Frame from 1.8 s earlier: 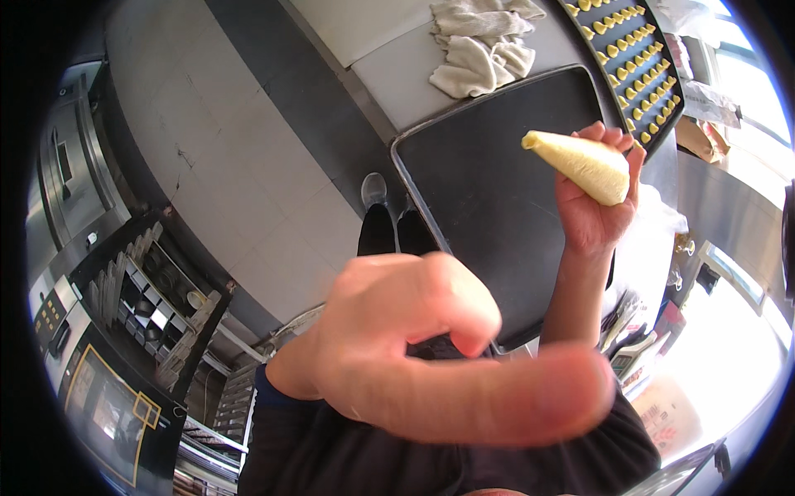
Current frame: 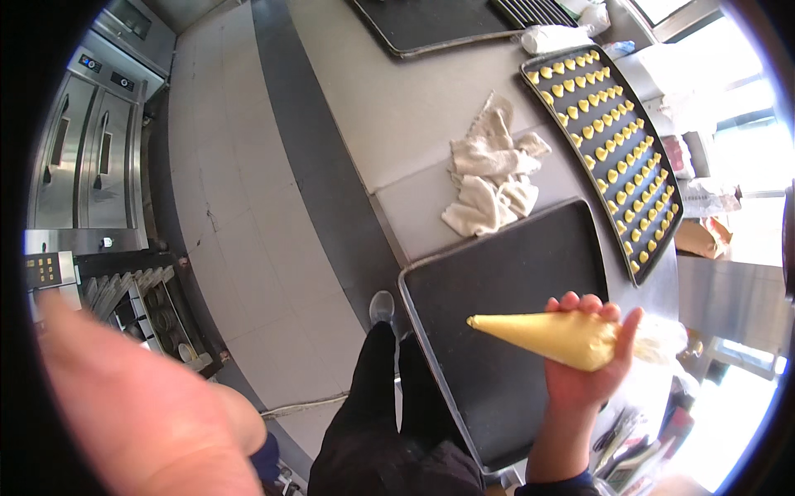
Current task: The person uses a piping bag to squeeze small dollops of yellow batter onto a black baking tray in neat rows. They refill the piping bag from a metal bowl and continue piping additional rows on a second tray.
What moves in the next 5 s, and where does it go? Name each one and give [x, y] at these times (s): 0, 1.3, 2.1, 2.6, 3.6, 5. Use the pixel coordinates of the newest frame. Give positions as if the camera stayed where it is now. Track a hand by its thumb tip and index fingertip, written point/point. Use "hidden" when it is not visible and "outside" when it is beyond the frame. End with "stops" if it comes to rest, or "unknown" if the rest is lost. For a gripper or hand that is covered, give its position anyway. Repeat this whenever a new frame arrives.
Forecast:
clear piping bag with yellow batter: [578, 340] [461, 341] [457, 342] [459, 344] [490, 328] [524, 312]
right hand: [642, 314]/[616, 322] [519, 361]/[462, 362] [511, 356]/[459, 362] [517, 359]/[463, 367] [562, 336]/[497, 352] [609, 316]/[543, 338]

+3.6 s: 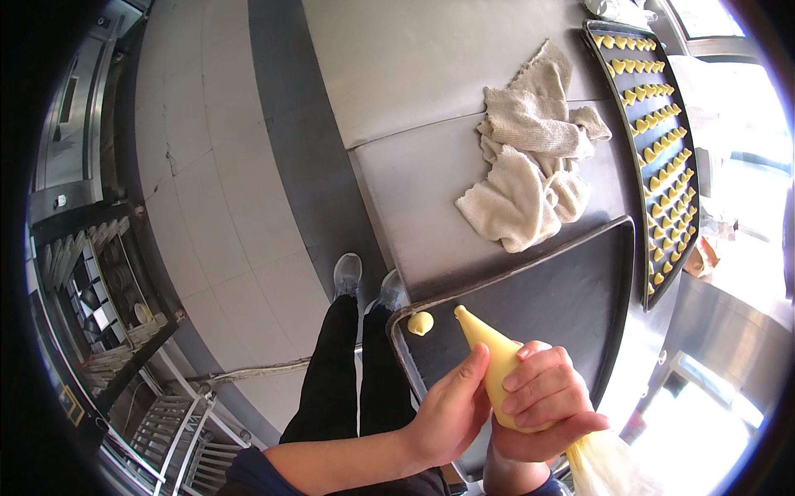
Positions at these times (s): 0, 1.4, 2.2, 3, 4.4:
clear piping bag with yellow batter: [506, 376] [553, 360] [552, 356] [582, 333] [610, 313]
left hand: [474, 349]/[520, 350] [518, 335]/[557, 340] [515, 327]/[552, 333] [553, 308]/[582, 317] [581, 289]/[603, 301]
right hand: [610, 423]/[518, 423] [659, 393]/[577, 408] [655, 381]/[578, 395] [672, 356]/[608, 365] [688, 330]/[637, 342]

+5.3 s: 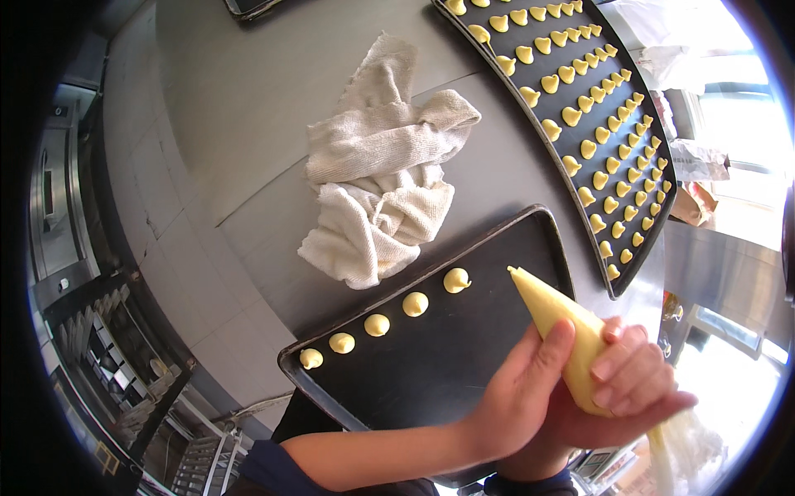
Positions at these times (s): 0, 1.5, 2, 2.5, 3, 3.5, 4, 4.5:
clear piping bag with yellow batter: [584, 353] [616, 340] [580, 288] [581, 290] [657, 379] [383, 471] [347, 444] [347, 446]
left hand: [547, 324]/[586, 321] [593, 297]/[620, 296] [551, 250]/[584, 256] [553, 255]/[586, 258] [625, 323]/[648, 316] [372, 425]/[412, 438] [346, 404]/[385, 426] [343, 407]/[381, 428]
right hand: [690, 383]/[615, 405] [704, 379]/[637, 371] [669, 269]/[611, 300] [670, 276]/[611, 302] [716, 404]/[688, 394] outside [411, 495]/[346, 470] [414, 495]/[346, 473]

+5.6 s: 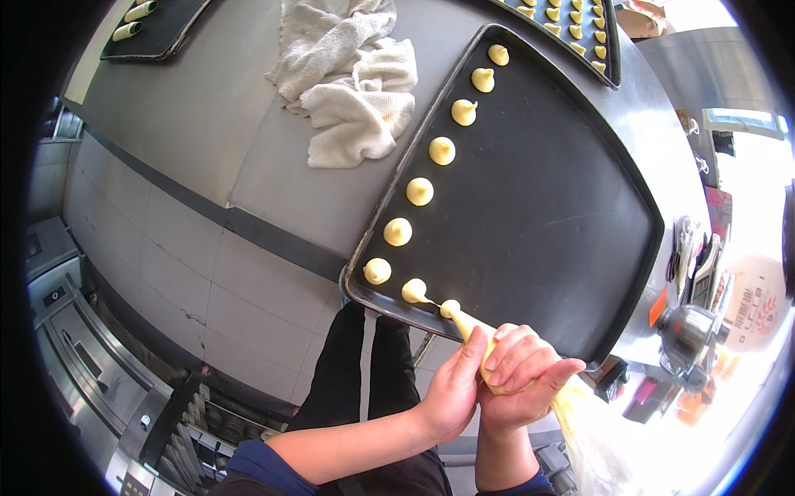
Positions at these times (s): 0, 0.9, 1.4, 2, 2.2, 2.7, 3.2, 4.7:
clear piping bag with yellow batter: [494, 368] [543, 393] [519, 371] [541, 385] [564, 400] [541, 378] [545, 379] [592, 403]
left hand: [469, 329]/[505, 342] [527, 374]/[552, 366] [494, 337]/[527, 347] [516, 350]/[541, 350] [550, 378]/[570, 375] [519, 345]/[542, 357] [523, 348]/[544, 356] [583, 380]/[596, 385]
right hand: [587, 365]/[515, 391] [644, 418]/[568, 440] [604, 368]/[541, 392] [626, 383]/[560, 399] [649, 419]/[588, 436] [617, 372]/[564, 394] [624, 377]/[568, 396] [655, 420]/[614, 429]

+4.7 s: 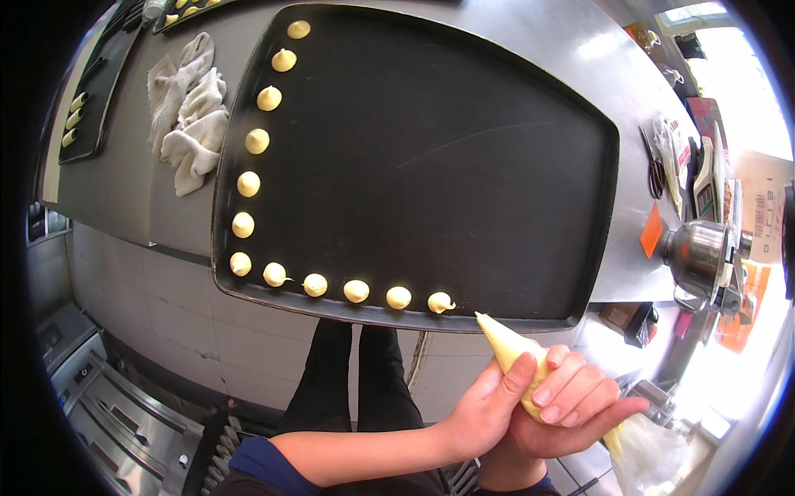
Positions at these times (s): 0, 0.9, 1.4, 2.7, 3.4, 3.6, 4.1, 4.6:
clear piping bag with yellow batter: [534, 382] [521, 353] [568, 368] [586, 366] [571, 347] [570, 347] [608, 363] [590, 344]
left hand: [514, 351]/[551, 353] [496, 324]/[526, 334] [549, 344]/[571, 352] [571, 345]/[590, 346] [546, 324]/[569, 336] [545, 328]/[568, 336] [595, 344]/[609, 357] [569, 323]/[590, 336]
right hand: [644, 398]/[568, 420] [600, 338]/[547, 370] [660, 385]/[598, 403] [665, 377]/[615, 394] [635, 330]/[593, 357] [633, 330]/[592, 358] [676, 381]/[638, 389] [649, 328]/[610, 352]

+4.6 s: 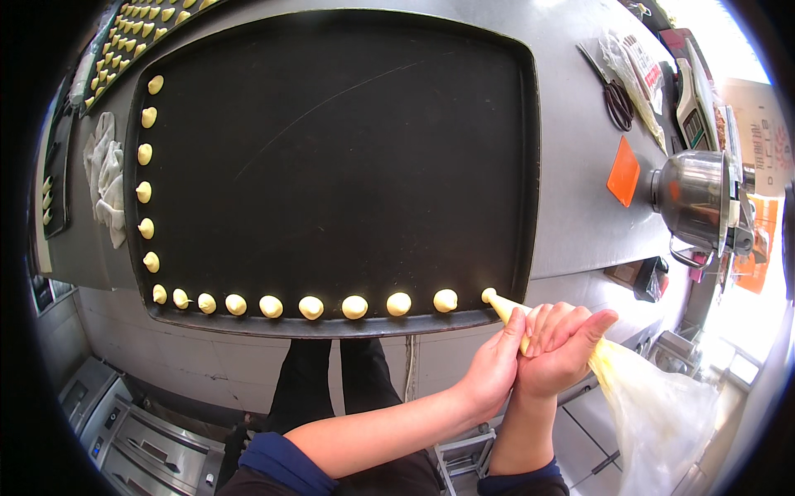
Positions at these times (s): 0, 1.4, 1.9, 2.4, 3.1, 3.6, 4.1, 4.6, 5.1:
clear piping bag with yellow batter: [537, 337] outside [736, 371] [753, 318] [756, 305] [734, 285] [718, 283] [707, 260] [711, 251]
right hand: [617, 315]/[560, 351] [618, 415]/[595, 413] [745, 368]/[738, 317] [752, 313]/[737, 302] [764, 289]/[756, 298] [734, 268]/[714, 257] [737, 239]/[732, 235] [696, 241]/[685, 249] [690, 191]/[691, 188]

